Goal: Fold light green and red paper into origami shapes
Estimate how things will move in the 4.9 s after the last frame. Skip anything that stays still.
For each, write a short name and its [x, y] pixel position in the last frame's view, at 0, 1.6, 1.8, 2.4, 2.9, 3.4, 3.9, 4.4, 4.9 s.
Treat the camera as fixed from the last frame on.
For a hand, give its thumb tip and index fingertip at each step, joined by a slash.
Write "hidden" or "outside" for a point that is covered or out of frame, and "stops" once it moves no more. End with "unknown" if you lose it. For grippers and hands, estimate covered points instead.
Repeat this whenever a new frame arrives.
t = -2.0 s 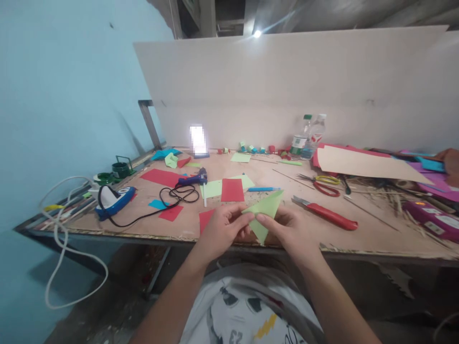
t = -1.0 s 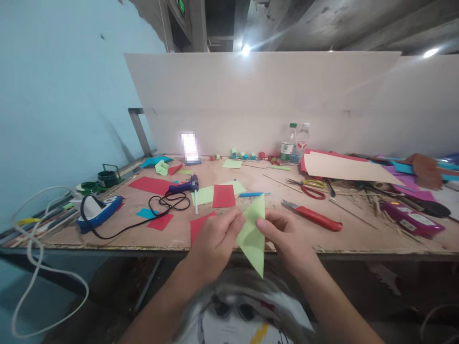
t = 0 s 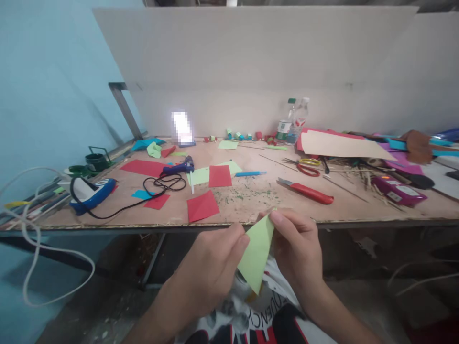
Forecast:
light green folded origami paper: [256, 251] [201, 185] [248, 203] [249, 192] [249, 197] [249, 197] [247, 199] [246, 204] [245, 204]
left hand: [245, 234]/[236, 257] [182, 163]/[190, 173] [243, 218]/[243, 215] [238, 192]/[234, 204] [242, 201]/[236, 212] [241, 201]/[234, 212] [243, 197]/[239, 205] [240, 193]/[238, 206] [239, 193]/[234, 208]
right hand: [268, 210]/[264, 217] [246, 227]/[248, 247] [264, 203]/[253, 229] [243, 193]/[241, 201] [245, 198]/[247, 206] [245, 198]/[250, 212] [242, 200]/[241, 209] [248, 194]/[258, 214] [245, 201]/[242, 213]

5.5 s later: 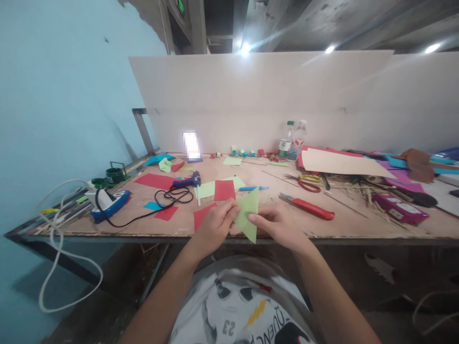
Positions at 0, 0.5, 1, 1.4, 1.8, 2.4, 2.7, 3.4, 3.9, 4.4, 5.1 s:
light green folded origami paper: [247, 214] [242, 217] [241, 218] [237, 212] [222, 199] [260, 207] [258, 209] [253, 211] [239, 192] [238, 190] [255, 206]
left hand: [239, 206]/[235, 219] [250, 210]/[241, 219] [254, 204]/[243, 212] [228, 186]/[229, 196] [203, 178]/[209, 180] [239, 210]/[243, 211] [254, 210]/[250, 223] [246, 202]/[244, 211] [227, 190]/[228, 199] [234, 193]/[231, 200] [238, 199]/[233, 202]
right hand: [246, 216]/[250, 230] [243, 221]/[266, 233] [249, 218]/[263, 235] [249, 218]/[253, 235] [248, 215]/[251, 233] [261, 205]/[262, 217] [258, 207]/[258, 219] [253, 210]/[253, 221] [248, 215]/[250, 228] [250, 207]/[254, 202] [255, 204]/[254, 202]

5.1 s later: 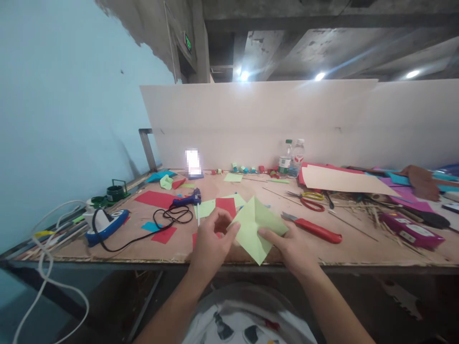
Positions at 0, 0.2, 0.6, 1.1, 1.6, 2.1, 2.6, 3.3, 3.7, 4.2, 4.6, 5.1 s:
light green folded origami paper: [255, 229] [258, 227] [257, 218] [260, 222] [252, 225] [254, 226] [256, 230] [256, 232] [252, 239] [253, 241] [254, 245] [254, 244]
left hand: [238, 222]/[233, 225] [241, 241]/[252, 232] [255, 237]/[260, 241] [252, 227]/[246, 227] [252, 222]/[249, 228] [248, 221]/[245, 234] [247, 223]/[245, 237] [246, 229]/[245, 239] [247, 233]/[239, 247] [246, 235]/[239, 250] [248, 238]/[238, 252] [246, 237]/[242, 251]
right hand: [256, 227]/[255, 225] [256, 226]/[256, 228] [262, 221]/[256, 225] [262, 226]/[253, 221] [249, 224]/[242, 222] [248, 225]/[244, 229] [248, 226]/[247, 231] [249, 231]/[249, 232] [247, 238]/[242, 233] [251, 230]/[247, 231] [260, 221]/[260, 230] [269, 213]/[263, 225]

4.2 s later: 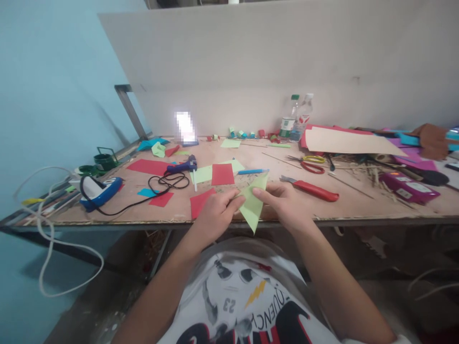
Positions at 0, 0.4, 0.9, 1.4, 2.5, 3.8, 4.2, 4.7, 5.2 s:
light green folded origami paper: [252, 201] [254, 205] [253, 204] [252, 207] [243, 195] [229, 185] [226, 184] [227, 182] [234, 190]
left hand: [245, 196]/[238, 210] [247, 198]/[237, 212] [246, 198]/[241, 211] [250, 199]/[241, 210] [236, 187]/[231, 200] unknown
right hand: [251, 190]/[246, 191] [260, 180]/[260, 190] [271, 172]/[263, 185] [253, 194]/[258, 208] [246, 197]/[257, 213] [244, 200]/[250, 217] [246, 200]/[252, 213] [248, 197]/[254, 212] [245, 199]/[249, 211]

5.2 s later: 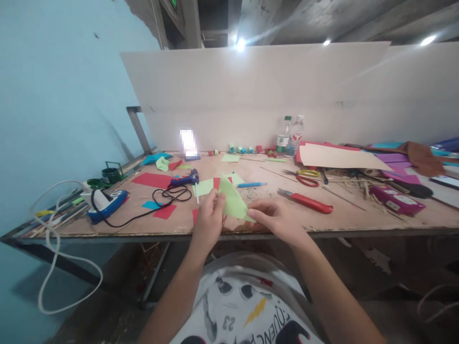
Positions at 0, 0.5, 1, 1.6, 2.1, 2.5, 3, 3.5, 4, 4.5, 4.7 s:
light green folded origami paper: [234, 202] [246, 216] [249, 225] [252, 233] [253, 238] [253, 238] [252, 228] [247, 218] [237, 205] [230, 199] [236, 189]
left hand: [227, 192]/[223, 206] [242, 204]/[236, 217] [248, 211]/[237, 225] [251, 216]/[244, 231] [252, 221]/[242, 232] [252, 221]/[240, 232] [249, 213]/[238, 226] [242, 204]/[235, 219] [228, 196]/[224, 211] [223, 192]/[216, 208] [230, 195]/[226, 210]
right hand: [244, 210]/[249, 221] [246, 211]/[261, 226] [247, 211]/[263, 224] [248, 209]/[265, 223] [254, 203]/[265, 221] [255, 200]/[265, 220] [246, 209]/[258, 228] [242, 214]/[259, 231] [242, 214]/[257, 233] [244, 212]/[254, 225] [249, 203]/[255, 215]

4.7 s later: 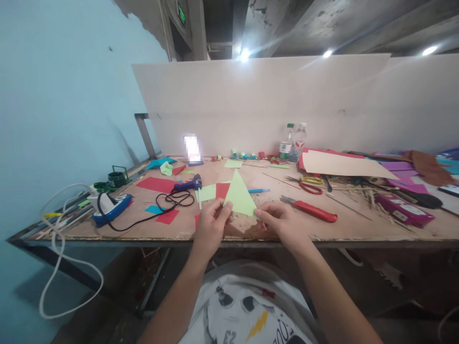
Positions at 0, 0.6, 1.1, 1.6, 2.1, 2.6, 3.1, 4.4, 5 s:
light green folded origami paper: [239, 196] [240, 199] [244, 204] [247, 206] [248, 207] [254, 208] [253, 211] [244, 219] [244, 219]
left hand: [232, 202]/[228, 217] [236, 206]/[235, 217] [254, 217]/[243, 225] [254, 224]/[240, 230] [249, 214]/[243, 214] [243, 210]/[238, 208] [234, 206]/[234, 204] [231, 201]/[233, 211] [245, 214]/[245, 215]
right hand: [252, 211]/[257, 223] [250, 216]/[245, 200] [243, 224]/[235, 204] [241, 233]/[234, 211] [254, 210]/[251, 211] [256, 205]/[256, 209] [261, 207]/[261, 204] [253, 211]/[252, 218] [250, 215]/[248, 220]

